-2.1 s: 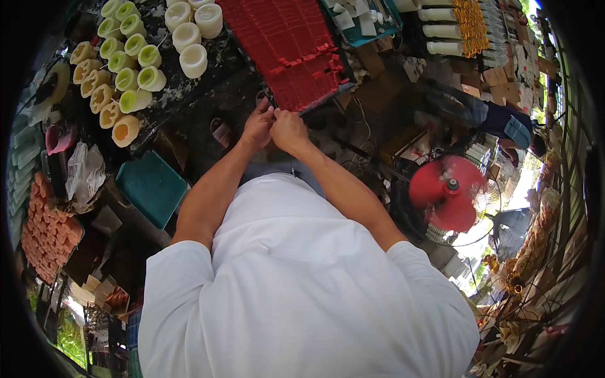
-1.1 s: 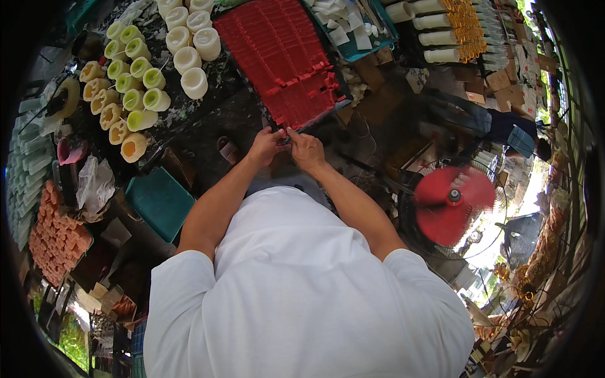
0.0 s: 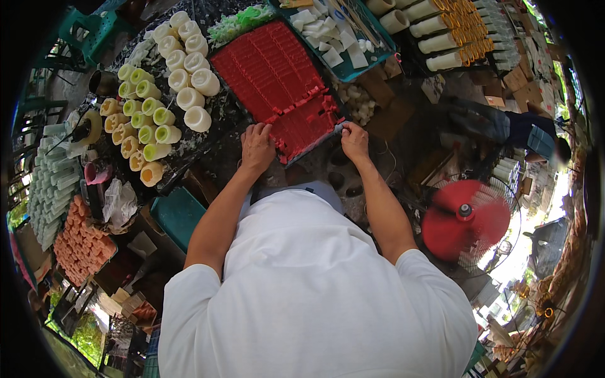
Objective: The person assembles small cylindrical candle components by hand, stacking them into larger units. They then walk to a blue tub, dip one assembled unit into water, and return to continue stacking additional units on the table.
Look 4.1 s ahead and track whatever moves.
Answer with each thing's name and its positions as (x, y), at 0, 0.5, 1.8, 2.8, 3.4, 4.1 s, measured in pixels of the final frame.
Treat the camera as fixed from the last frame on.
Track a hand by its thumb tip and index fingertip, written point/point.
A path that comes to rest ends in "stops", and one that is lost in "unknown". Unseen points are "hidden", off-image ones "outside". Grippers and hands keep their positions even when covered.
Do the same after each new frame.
thin metal tool: (339, 127) (333, 102) hidden (322, 111) (348, 107) hidden
left hand: (273, 140)/(270, 124) (282, 133)/(285, 118) (291, 147)/(290, 131) (302, 122)/(302, 114) (279, 144)/(276, 133) (278, 149)/(271, 135)
right hand: (345, 129)/(344, 126) (340, 102)/(339, 101) (316, 104)/(312, 104) (330, 110)/(327, 108) (359, 108)/(358, 108) (324, 125)/(320, 121)

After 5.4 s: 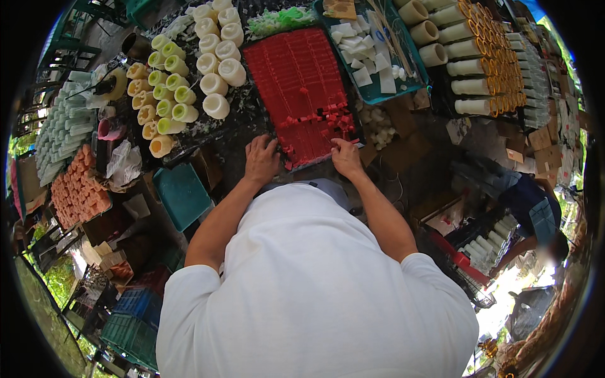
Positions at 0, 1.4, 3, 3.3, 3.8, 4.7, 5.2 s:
thin metal tool: hidden hidden (363, 141) (344, 138) (337, 140) (323, 144) (362, 138)
left hand: (277, 155)/(276, 141) (287, 152)/(289, 139) (276, 151)/(271, 151) (276, 146)/(287, 148) (276, 148)/(285, 150) (290, 165)/(289, 162) (310, 164)/(312, 162)
right hand: (334, 147)/(333, 141) (348, 155)/(348, 152) (371, 141)/(378, 145) (351, 138)/(360, 140) (343, 141)/(352, 141) (329, 145)/(337, 144) (367, 135)/(375, 134)

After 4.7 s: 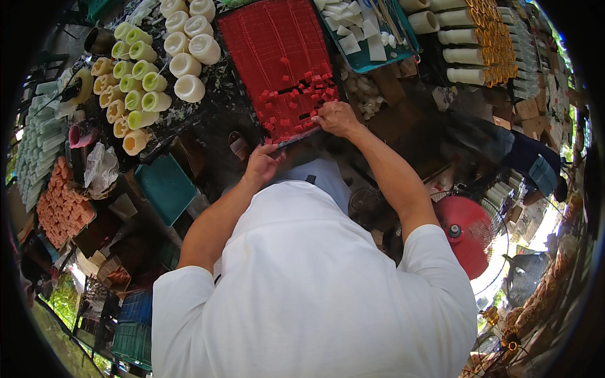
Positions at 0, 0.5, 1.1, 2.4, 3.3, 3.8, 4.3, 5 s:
thin metal tool: (310, 118) (351, 109) (341, 113) hidden hidden hidden hidden hidden
left hand: (276, 144)/(274, 140) (297, 140)/(299, 138) (294, 135)/(297, 130) (280, 135)/(279, 130) (254, 131)/(267, 125) (258, 124)/(264, 122) (262, 124)/(266, 123) (268, 130)/(256, 112)
right hand: (316, 118)/(324, 117) (356, 106)/(364, 105) (343, 111)/(352, 111) (344, 107)/(352, 109) (288, 112)/(296, 111) (320, 100)/(327, 100) (314, 106)/(322, 105) (308, 114)/(314, 114)

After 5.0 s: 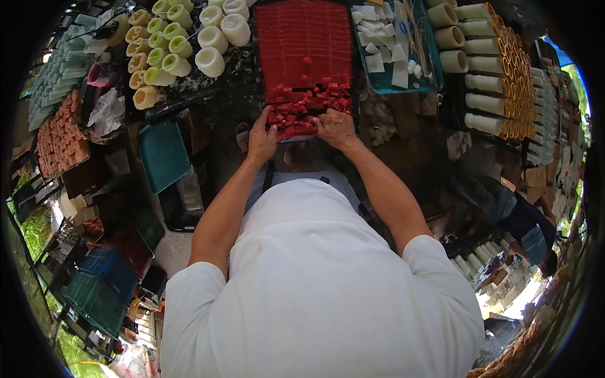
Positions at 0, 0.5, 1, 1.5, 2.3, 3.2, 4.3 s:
left hand: (274, 126)/(267, 105) (275, 128)/(263, 103) (275, 133)/(265, 104) (276, 130)/(264, 100) (276, 124)/(263, 99) (274, 121)/(267, 106) (294, 124)/(291, 107)
right hand: (317, 119)/(323, 122) (327, 120)/(332, 128) (322, 117)/(324, 127) (318, 115)/(321, 123) (300, 105)/(305, 109) (315, 116)/(321, 120) (354, 123)/(353, 119)

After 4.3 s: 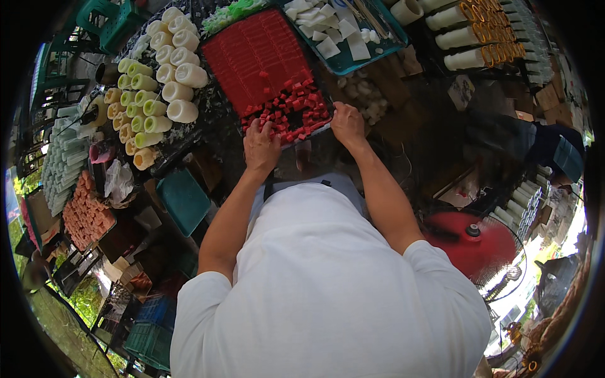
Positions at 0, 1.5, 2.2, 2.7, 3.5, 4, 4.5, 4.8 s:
left hand: (277, 135)/(269, 121) (303, 146)/(305, 123) (298, 143)/(302, 120) (301, 144)/(297, 115) (296, 140)/(287, 118) (288, 138)/(278, 118) (285, 139)/(276, 121) (283, 139)/(273, 122)
right hand: (334, 113)/(332, 109) (339, 98)/(335, 100) (342, 100)/(338, 96) (335, 106)/(334, 101) (308, 99)/(302, 97) (308, 92)/(307, 91) (300, 100)/(296, 98) (290, 99)/(287, 99)

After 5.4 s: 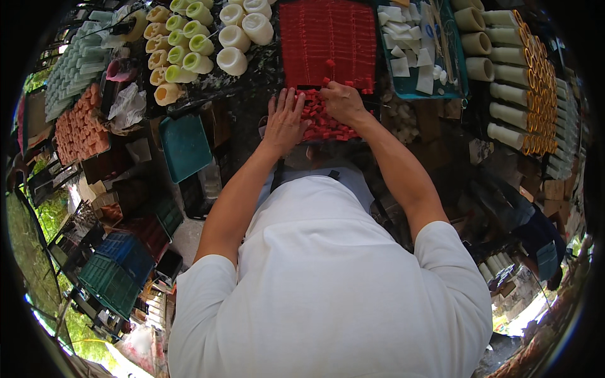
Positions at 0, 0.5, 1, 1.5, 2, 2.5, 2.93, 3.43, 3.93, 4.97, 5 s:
left hand: (308, 122)/(302, 97) (299, 117)/(292, 98) (291, 111)/(291, 99) (321, 115)/(319, 102) (290, 105)/(294, 88) (298, 111)/(303, 99) (297, 115)/(299, 100) (299, 119)/(299, 97) (285, 111)/(295, 108) (283, 104)/(295, 104) (282, 103)/(295, 104)
right hand: (328, 99)/(325, 95) (321, 105)/(321, 101) (340, 124)/(341, 121) (329, 120)/(325, 116) (343, 104)/(346, 94) (318, 108)/(326, 99) (331, 122)/(336, 120) (345, 136)/(350, 138) (377, 128)/(379, 124) (382, 106)/(380, 117) (381, 106)/(381, 117)

